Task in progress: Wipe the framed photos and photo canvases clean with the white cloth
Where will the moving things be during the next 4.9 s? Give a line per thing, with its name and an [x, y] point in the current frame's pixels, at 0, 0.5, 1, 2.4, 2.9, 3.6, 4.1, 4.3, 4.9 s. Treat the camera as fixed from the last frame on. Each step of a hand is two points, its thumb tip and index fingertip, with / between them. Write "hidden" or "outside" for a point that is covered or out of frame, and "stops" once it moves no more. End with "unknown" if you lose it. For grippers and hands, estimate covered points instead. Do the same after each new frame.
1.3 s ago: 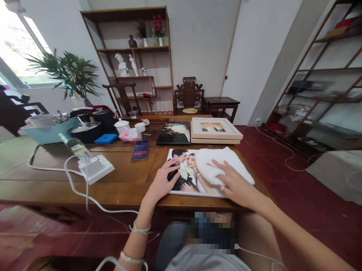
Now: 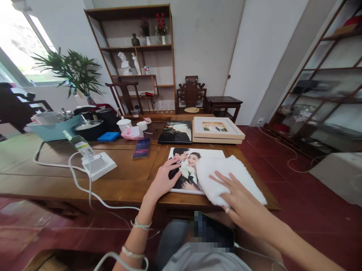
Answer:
white cloth: [228, 178] [223, 155] [220, 157] [217, 176] [219, 151] [215, 159] [214, 161] [216, 175] [211, 150]
right hand: [228, 204]/[217, 204] [222, 168]/[211, 165] [216, 172]/[206, 168] [219, 202]/[206, 201] [213, 165]/[205, 160] [210, 176]/[201, 173] [205, 174]/[197, 170] [211, 199]/[201, 197] [205, 164]/[197, 161]

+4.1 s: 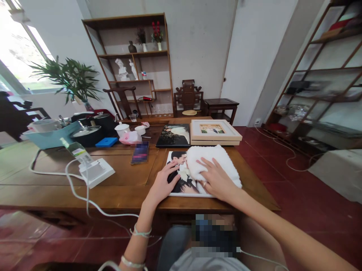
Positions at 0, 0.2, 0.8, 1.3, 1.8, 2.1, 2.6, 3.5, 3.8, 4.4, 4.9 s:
white cloth: [213, 164] [215, 178] [209, 152] [214, 178] [205, 160] [201, 149] [209, 178] [194, 172] [204, 185] [190, 151] [190, 151]
left hand: [180, 175]/[182, 167] [179, 173]/[182, 167] [177, 173]/[181, 166] [176, 173]/[181, 164] [175, 173]/[180, 164] [175, 173]/[180, 165] [175, 173]/[181, 164] [170, 167]/[173, 156] [175, 169]/[178, 161] [178, 174]/[181, 165] [177, 174]/[181, 165]
right hand: [204, 177]/[196, 173] [210, 203]/[201, 201] [203, 167]/[196, 164] [208, 204]/[200, 202] [199, 176]/[192, 173] [195, 159]/[189, 158] [206, 203]/[196, 202] [189, 200]/[181, 199] [212, 213]/[201, 217] [185, 160]/[182, 164] [190, 162]/[184, 164]

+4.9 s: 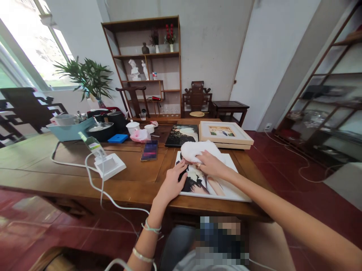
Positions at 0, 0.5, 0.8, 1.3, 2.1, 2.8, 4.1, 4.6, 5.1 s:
white cloth: [200, 151] [230, 156] [238, 178] [228, 162] [234, 182] [221, 152] [220, 153] [226, 189] [215, 153]
right hand: [199, 163]/[193, 164] [227, 169]/[219, 168] [240, 202]/[229, 202] [230, 178]/[219, 177] [238, 210]/[226, 211] [220, 165]/[210, 164] [216, 165]/[207, 165] [224, 214]/[215, 213] [205, 166]/[201, 164]

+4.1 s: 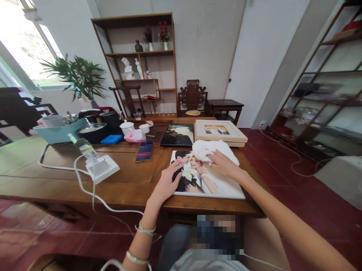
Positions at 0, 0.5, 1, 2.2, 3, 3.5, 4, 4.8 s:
white cloth: [214, 151] [220, 187] [210, 152] [205, 152] [213, 184] [200, 152] [206, 164] [200, 164]
left hand: [181, 173]/[185, 165] [181, 173]/[185, 165] [181, 174]/[185, 165] [180, 173]/[185, 164] [180, 173]/[186, 164] [181, 173]/[185, 164] [180, 172]/[187, 164] [178, 168]/[181, 157]
right hand: [211, 164]/[202, 163] [218, 213]/[209, 212] [199, 165]/[196, 163] [193, 164]/[190, 160] [201, 210]/[195, 205] [192, 166]/[187, 163] [196, 183]/[191, 180] [194, 184]/[189, 183]

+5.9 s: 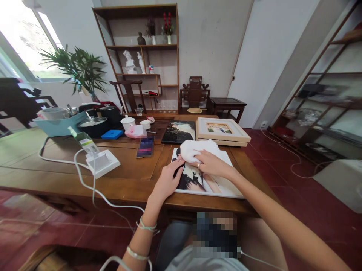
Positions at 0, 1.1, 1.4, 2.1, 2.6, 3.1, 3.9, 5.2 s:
white cloth: [200, 150] [227, 158] [234, 189] [220, 149] [226, 167] [219, 171] [216, 174] [214, 169]
right hand: [197, 164]/[193, 166] [223, 173]/[216, 171] [232, 215]/[223, 218] [218, 160]/[209, 159] [221, 188]/[215, 188] [217, 192]/[208, 191] [209, 195]/[201, 195] [208, 192]/[199, 192]

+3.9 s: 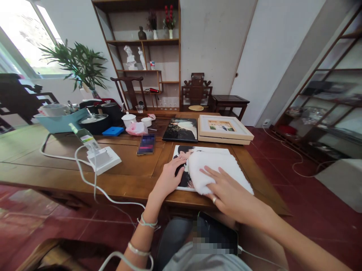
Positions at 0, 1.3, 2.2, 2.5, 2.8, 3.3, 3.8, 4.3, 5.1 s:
white cloth: [218, 172] [215, 167] [213, 155] [211, 162] [214, 173] [222, 161] [224, 148] [230, 180] [219, 148]
left hand: [183, 168]/[190, 162] [184, 168]/[190, 162] [184, 167]/[189, 159] [185, 165]/[188, 157] [184, 163]/[186, 155] [183, 166]/[189, 159] stops
right hand: [210, 193]/[203, 192] [210, 190]/[200, 189] [205, 170]/[198, 169] [207, 182]/[199, 183] [215, 198]/[208, 203] [226, 182]/[220, 182] [220, 162]/[213, 160] [226, 205]/[222, 209] [215, 162]/[208, 161]

